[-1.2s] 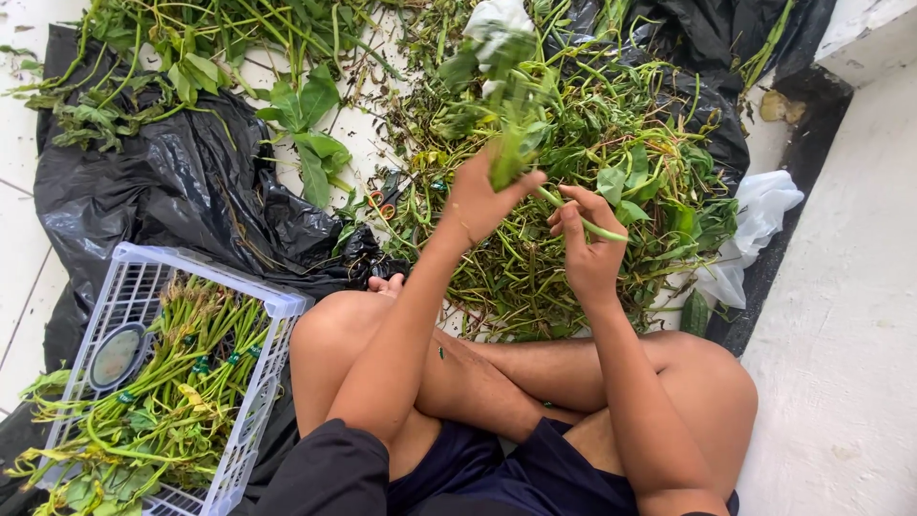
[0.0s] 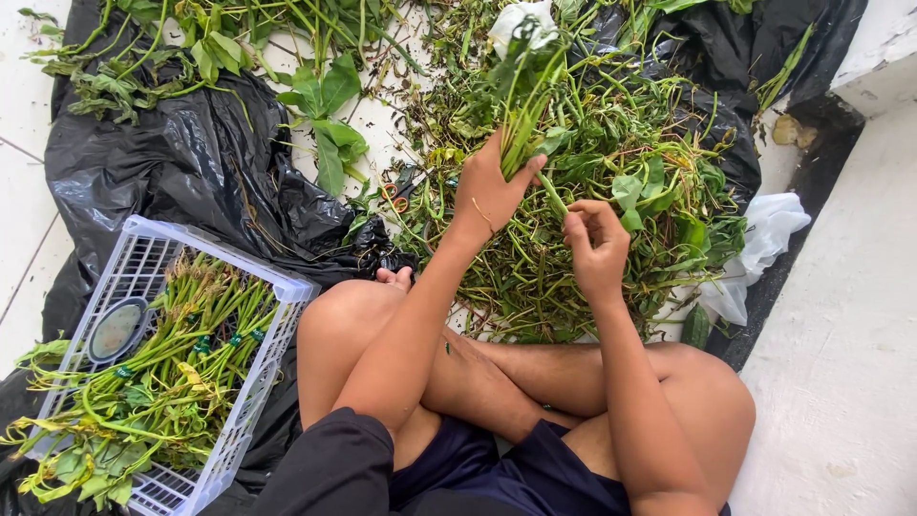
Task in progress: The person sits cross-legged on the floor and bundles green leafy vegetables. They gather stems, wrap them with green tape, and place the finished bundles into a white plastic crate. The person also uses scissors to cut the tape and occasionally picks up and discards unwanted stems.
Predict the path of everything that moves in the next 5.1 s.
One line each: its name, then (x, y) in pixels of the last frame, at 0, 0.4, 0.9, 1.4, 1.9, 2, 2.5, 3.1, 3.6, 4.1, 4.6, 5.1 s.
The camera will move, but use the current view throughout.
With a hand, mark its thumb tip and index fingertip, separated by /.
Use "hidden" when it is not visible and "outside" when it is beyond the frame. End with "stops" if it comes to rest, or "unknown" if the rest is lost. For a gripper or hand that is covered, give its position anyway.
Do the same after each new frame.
bunch of green leafy stems: (519, 136) (525, 141) (534, 144) (509, 121) (473, 95) (430, 77) (343, 110) (348, 111) (407, 108) (575, 248) (543, 267) (552, 276)
roll of green tape: hidden hidden hidden hidden hidden hidden (444, 221) (437, 228) (622, 285) (625, 304) (574, 313) (584, 305)
left hand: (542, 159)/(527, 160) (563, 165)/(534, 152) (564, 172)/(542, 151) (544, 130)/(523, 142) (503, 108)/(479, 88) (456, 94)/(444, 79) (365, 95)/(373, 105) (372, 91)/(378, 102) (436, 112)/(435, 114) (607, 282)/(578, 274) (567, 288)/(546, 285) (594, 318)/(557, 284)
right hand: (570, 214)/(571, 211) (578, 208)/(564, 215) (581, 205)/(561, 218) (633, 199)/(619, 200) (529, 262)/(531, 247) (502, 294)/(500, 283) (473, 288)/(471, 283) (448, 258)/(447, 244) (662, 302)/(643, 301) (684, 310)/(645, 331) (607, 326)/(599, 341) (593, 309)/(591, 279)

